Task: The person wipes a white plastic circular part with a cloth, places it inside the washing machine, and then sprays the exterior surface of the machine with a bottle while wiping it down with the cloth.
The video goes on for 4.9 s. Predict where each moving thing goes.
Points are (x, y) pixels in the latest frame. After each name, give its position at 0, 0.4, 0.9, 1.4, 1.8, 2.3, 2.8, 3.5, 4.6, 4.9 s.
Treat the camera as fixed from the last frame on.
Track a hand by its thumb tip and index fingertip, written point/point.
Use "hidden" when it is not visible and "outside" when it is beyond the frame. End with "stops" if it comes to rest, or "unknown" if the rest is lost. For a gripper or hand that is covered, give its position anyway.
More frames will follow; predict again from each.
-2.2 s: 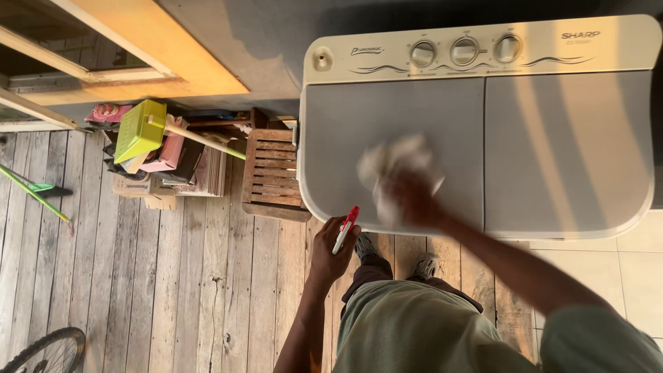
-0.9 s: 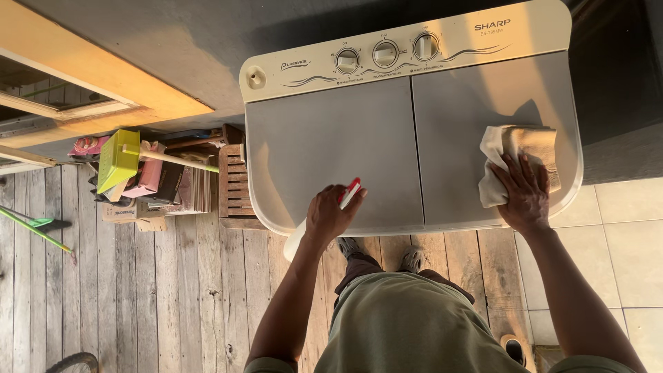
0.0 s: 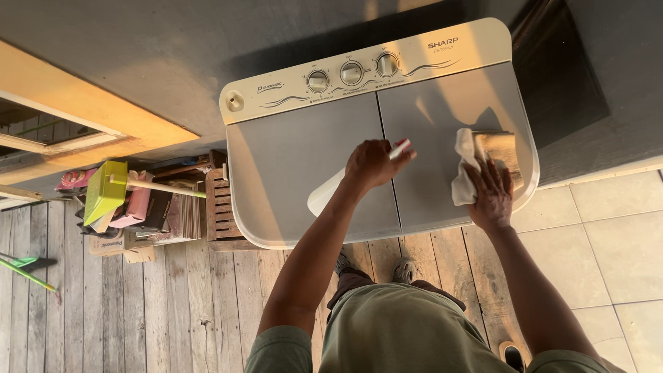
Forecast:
white cleaning cloth: (487, 166) (498, 159) (498, 158) (473, 172) (431, 191) (409, 118) (426, 199) (426, 196) (428, 158) (467, 123)
white spray bottle with red nozzle: (347, 181) (332, 213) (232, 163) (238, 157) stops
left hand: (415, 152)/(389, 162) (402, 202)/(381, 196) (215, 133)/(222, 127) (233, 142)/(229, 131) (230, 178)/(193, 170) (408, 228)/(387, 196) (405, 229)/(384, 186) (406, 225)/(381, 185) (410, 223)/(393, 186) (408, 221)/(392, 188)
right hand: (463, 187)/(466, 163) (482, 178)/(485, 158) (479, 180)/(482, 155) (451, 192)/(459, 169) (415, 228)/(402, 192) (402, 121)/(390, 109) (421, 227)/(394, 205) (417, 222)/(396, 200) (415, 172)/(400, 153) (458, 131)/(444, 115)

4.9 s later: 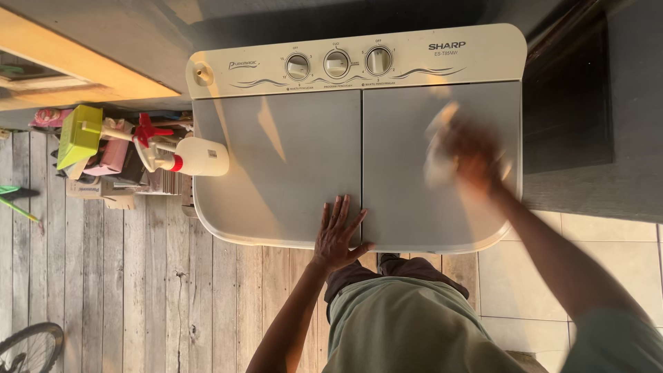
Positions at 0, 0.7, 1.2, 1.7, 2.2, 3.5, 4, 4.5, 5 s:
white cleaning cloth: (461, 150) (496, 117) (444, 219) (405, 228) (398, 224) (514, 192) (528, 70) (451, 112) (493, 177)
left hand: (375, 246)/(366, 208) (375, 247)/(368, 208) (372, 239)/(365, 202) (364, 219)/(370, 200) (357, 220)/(368, 205) (378, 221)/(366, 203) stops
right hand: (450, 156)/(438, 137) (483, 130)/(481, 96) (446, 225)/(433, 207) (396, 241)/(382, 225) (381, 245)/(375, 216) (510, 214)/(518, 178) (523, 61)/(529, 55) (428, 134)/(427, 95) (475, 200)/(462, 173)

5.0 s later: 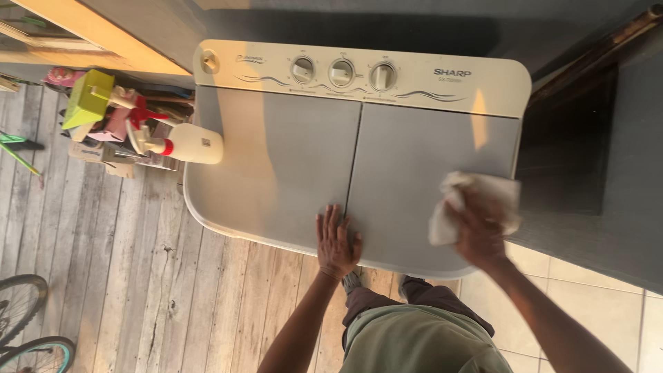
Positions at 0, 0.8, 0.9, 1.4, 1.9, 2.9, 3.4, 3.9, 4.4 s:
white cleaning cloth: (477, 207) (485, 179) (478, 149) (458, 235) (519, 104) (520, 79) (493, 221) (360, 126) (447, 193)
left hand: (356, 232)/(347, 213) (356, 233)/(349, 213) (355, 235)/(348, 214) (360, 237)/(347, 211) (365, 236)/(350, 212) (363, 230)/(348, 208) (360, 233)/(345, 208) (369, 241)/(356, 211) (241, 199)/(226, 191)
right hand: (457, 227)/(448, 198) (461, 195)/(461, 167) (454, 152)/(465, 127) (445, 249)/(439, 226) (503, 116)/(513, 82) (503, 78)/(532, 48) (474, 240)/(470, 206) (336, 141)/(328, 122) (426, 202)/(435, 171)

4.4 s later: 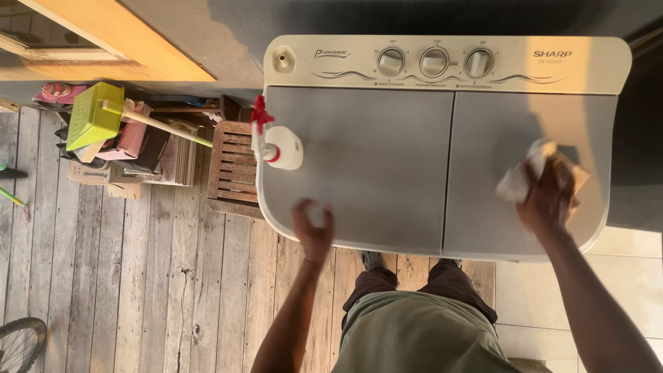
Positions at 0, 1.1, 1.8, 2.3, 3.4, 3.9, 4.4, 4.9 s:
white cleaning cloth: (543, 180) (392, 170) (494, 218) (558, 220) (376, 143) (472, 145) (327, 133) (318, 128)
white spray bottle with red nozzle: (279, 147) (281, 146) (494, 117) (558, 143) (565, 149) stops
left hand: (328, 207)/(314, 200) (305, 149)/(273, 142) (507, 136)/(478, 115) (563, 159)/(536, 123) (301, 172)/(278, 157) (299, 173)/(277, 158) (295, 173)/(278, 158) (274, 171)/(277, 157)
right hand: (517, 192)/(526, 159) (373, 187)/(367, 163) (481, 221)/(483, 192) (536, 239)/(548, 206) (356, 161)/(352, 140) (435, 153)/(438, 131) (322, 154)/(310, 140) (305, 144)/(294, 131)

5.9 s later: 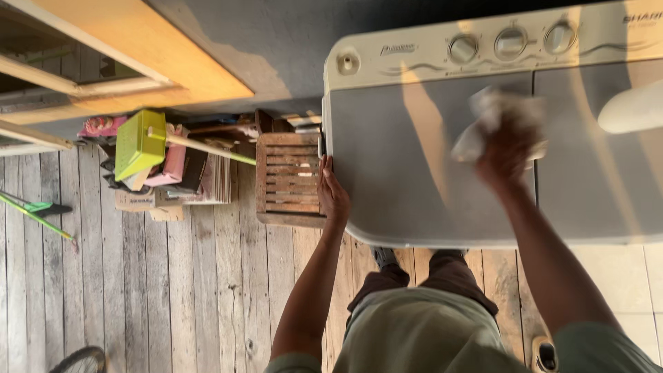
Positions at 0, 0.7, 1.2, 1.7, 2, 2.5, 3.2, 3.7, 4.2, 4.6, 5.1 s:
white cleaning cloth: (501, 128) (546, 198) (488, 223) (395, 223) (543, 233) (392, 226) (459, 236) (370, 212) (348, 183) (386, 245) (356, 179)
left hand: (324, 169)/(330, 156) (314, 170)/(331, 154) (329, 165)/(336, 152) (369, 171)/(339, 149) (373, 173)/(338, 150) (370, 173)/(335, 151) (355, 174)/(329, 159) (297, 184)/(311, 167) (279, 187)/(302, 169) (317, 197)/(322, 183) (342, 216)/(321, 192)
right hand: (470, 148)/(470, 121) (491, 200)/(514, 171) (470, 241)/(467, 219) (387, 247)/(370, 229) (527, 256)/(527, 225) (384, 255)/(364, 241) (458, 259)/(432, 251) (357, 224)/(338, 203) (331, 200)/(320, 177) (385, 268)/(364, 257) (347, 191)/(331, 168)

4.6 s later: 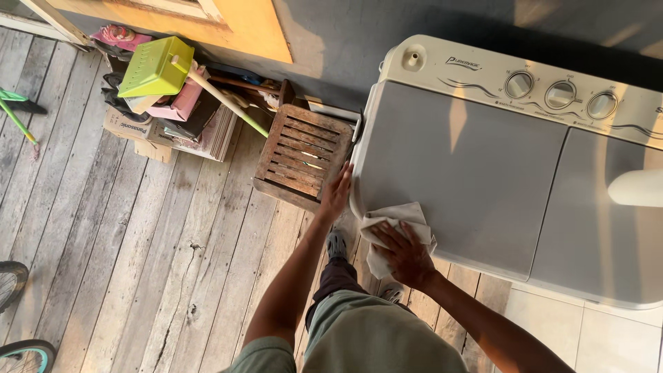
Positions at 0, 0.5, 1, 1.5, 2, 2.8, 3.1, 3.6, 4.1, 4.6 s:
white cleaning cloth: (397, 236) (387, 166) (404, 72) (459, 157) (433, 124) (470, 77) (469, 129) (476, 116) (496, 122) (440, 67)
left hand: (345, 172)/(350, 161) (365, 196)/(350, 168) (378, 200)/(361, 172) (378, 203)/(362, 175) (381, 202)/(365, 174) (422, 157)/(407, 133) stops
right hand: (389, 257)/(372, 242) (374, 175)/(366, 148) (383, 77)/(392, 67) (441, 165)/(435, 142) (415, 142)/(404, 119) (457, 89)/(449, 56) (449, 133)/(442, 121) (455, 112)/(462, 87) (478, 120)/(508, 83) (423, 81)/(418, 50)

